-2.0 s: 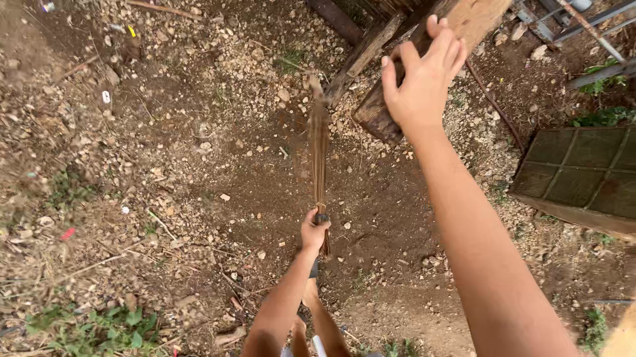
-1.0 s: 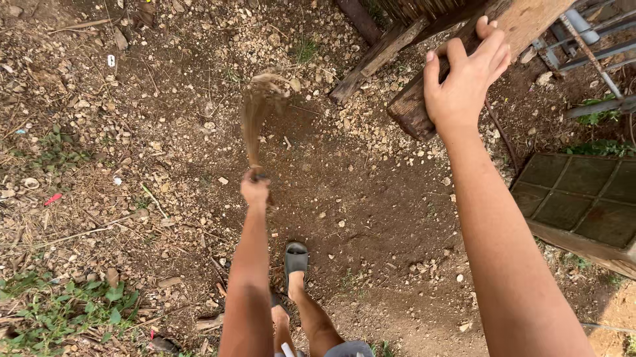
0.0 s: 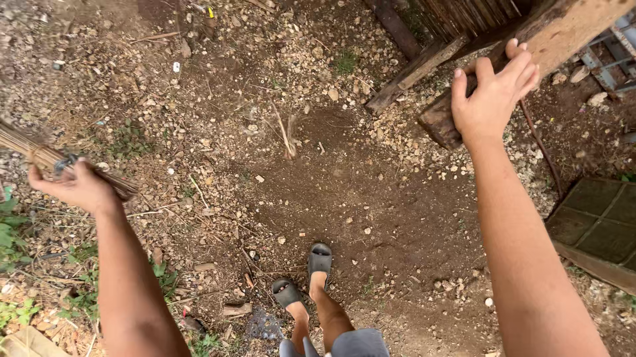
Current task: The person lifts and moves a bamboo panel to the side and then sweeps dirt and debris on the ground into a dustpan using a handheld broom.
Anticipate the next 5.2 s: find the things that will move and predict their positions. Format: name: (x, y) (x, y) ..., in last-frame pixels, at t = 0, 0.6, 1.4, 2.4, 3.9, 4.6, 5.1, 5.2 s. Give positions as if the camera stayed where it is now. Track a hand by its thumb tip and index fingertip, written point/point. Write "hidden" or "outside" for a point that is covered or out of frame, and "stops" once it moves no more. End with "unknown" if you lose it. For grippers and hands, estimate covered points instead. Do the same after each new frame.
brown stick broom: (35, 152) (334, 189) (308, 165) (338, 118) (326, 96) (328, 75) (329, 79) (305, 61)
left hand: (87, 164)/(42, 160) (329, 232)/(326, 226) (327, 210)/(314, 195) (351, 150)/(344, 143) (322, 126)/(319, 120) (331, 104)/(327, 97) (327, 113)/(325, 106) (309, 99)/(303, 90)
right hand: (465, 80)/(473, 81) (468, 80)/(475, 81) (468, 86)/(476, 87) (467, 95)/(476, 93) (442, 110)/(451, 103) (440, 114)/(449, 107) (442, 108)/(451, 103) (443, 107)/(451, 102)

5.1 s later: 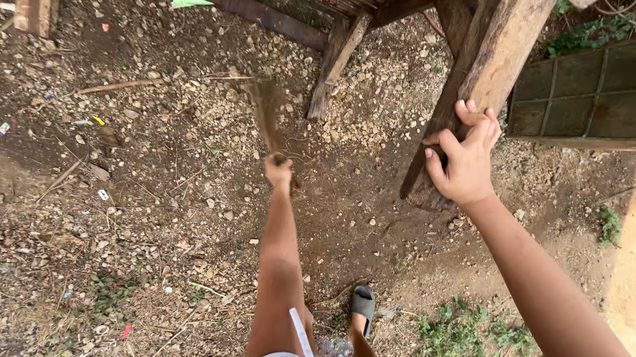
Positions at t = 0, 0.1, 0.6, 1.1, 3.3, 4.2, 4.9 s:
brown stick broom: (269, 131) (236, 132) (300, 139) (208, 198) outside (157, 172) (161, 198)
left hand: (291, 163)/(284, 158) (265, 163)/(253, 159) (306, 172)/(297, 165) (269, 198)/(244, 202) (70, 335)/(72, 324) (196, 231)/(200, 221) (200, 220)/(203, 218)
right hand: (428, 154)/(433, 144) (428, 153)/(432, 143) (430, 145)/(434, 139) (429, 138)/(434, 135) (281, 194)/(276, 194) (207, 225)/(213, 215) (224, 217)/(217, 189)

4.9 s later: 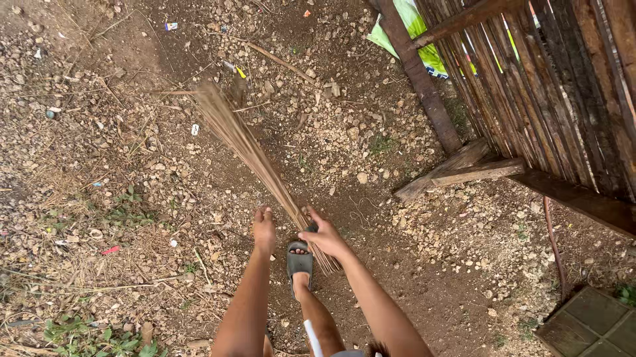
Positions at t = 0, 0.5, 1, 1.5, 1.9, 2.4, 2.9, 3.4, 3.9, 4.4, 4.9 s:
brown stick broom: (266, 176) (259, 177) (345, 169) (331, 143) (287, 165) (232, 159) (263, 146) (238, 144) (275, 177) (249, 144) (172, 158)
left hand: (270, 209)/(271, 208) (264, 210)/(266, 209) (247, 224)/(251, 225) (247, 228)/(252, 230) (256, 216)/(262, 218) (263, 203)/(255, 190) (326, 198)/(302, 182) (249, 187)/(225, 174) (274, 214)/(264, 201) (275, 196)/(260, 182) (198, 197)/(187, 189)
right hand: (302, 233)/(311, 203) (267, 217)/(269, 197) (322, 198)/(332, 185) (340, 209)/(350, 185) (289, 205)/(292, 190) (272, 213)/(267, 196) (343, 209)/(333, 209) (371, 201)/(361, 203) (325, 211)/(319, 212) (288, 190)/(287, 190) (272, 201)/(272, 198)

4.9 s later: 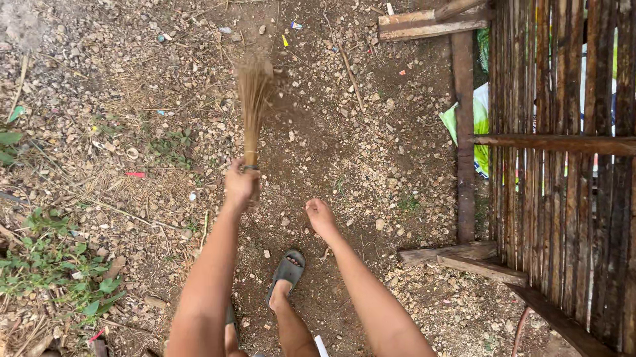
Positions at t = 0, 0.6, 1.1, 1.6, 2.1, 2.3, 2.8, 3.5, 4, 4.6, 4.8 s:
brown stick broom: (251, 131) (289, 157) (278, 113) (210, 52) (286, 105) (258, 92) (288, 135) (339, 126) (315, 69) (326, 74) (277, 48)
left hand: (255, 175)/(247, 162) (280, 182)/(272, 170) (276, 161)/(274, 150) (209, 98)/(203, 87) (275, 135)/(273, 126) (275, 147)/(269, 136) (278, 168)/(273, 160) (307, 159)/(315, 162) (264, 92)/(265, 97) (251, 116)/(248, 121) (246, 121)/(245, 126)
right hand: (307, 208)/(307, 206) (315, 203)/(310, 200) (298, 182)/(291, 179) (272, 178)/(268, 174) (278, 194)/(278, 183) (285, 203)/(284, 197) (293, 212)/(289, 206) (314, 165)/(312, 168) (302, 107)/(316, 89) (303, 102)/(319, 92) (287, 95)/(296, 77)

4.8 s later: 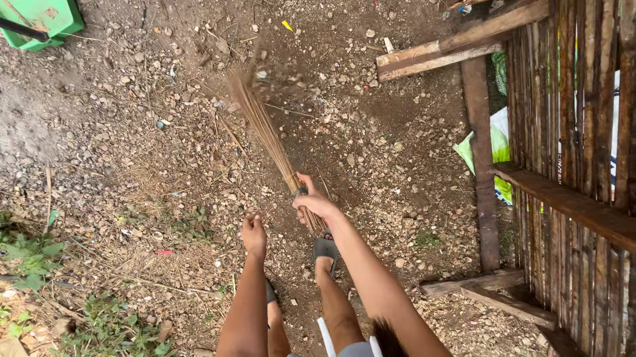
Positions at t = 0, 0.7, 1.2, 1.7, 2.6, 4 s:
brown stick broom: (276, 154) (233, 130) (274, 106) (71, 243) outside outside
left hand: (256, 215)/(256, 217) (257, 208)/(258, 207) (244, 239)/(252, 238) (142, 264)/(171, 233) outside outside
right hand: (295, 206)/(301, 175) (295, 195)/(289, 161) (299, 145)/(298, 126) (193, 299)/(169, 253) outside outside

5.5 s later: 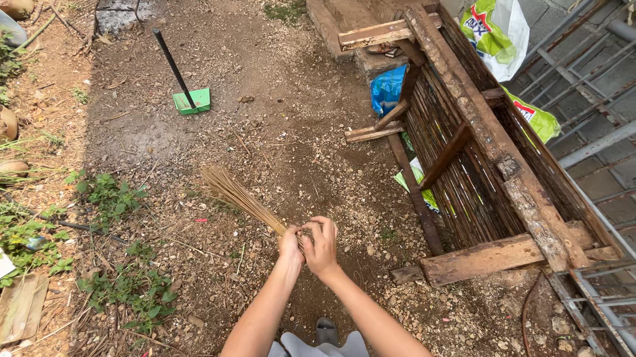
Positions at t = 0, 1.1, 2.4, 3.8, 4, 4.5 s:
brown stick broom: (255, 208) (304, 272) (253, 244) (244, 217) (287, 266) (218, 246)
left hand: (297, 227)/(300, 228) (301, 297)/(301, 294) (261, 286)/(251, 275) (267, 260)/(256, 252) (277, 292)/(275, 288) (234, 271)/(217, 269)
right hand: (307, 234)/(307, 229) (303, 297)/(305, 299) (288, 303)/(285, 305) (307, 314)/(303, 315) (304, 306)/(300, 308) (294, 297)/(291, 299)

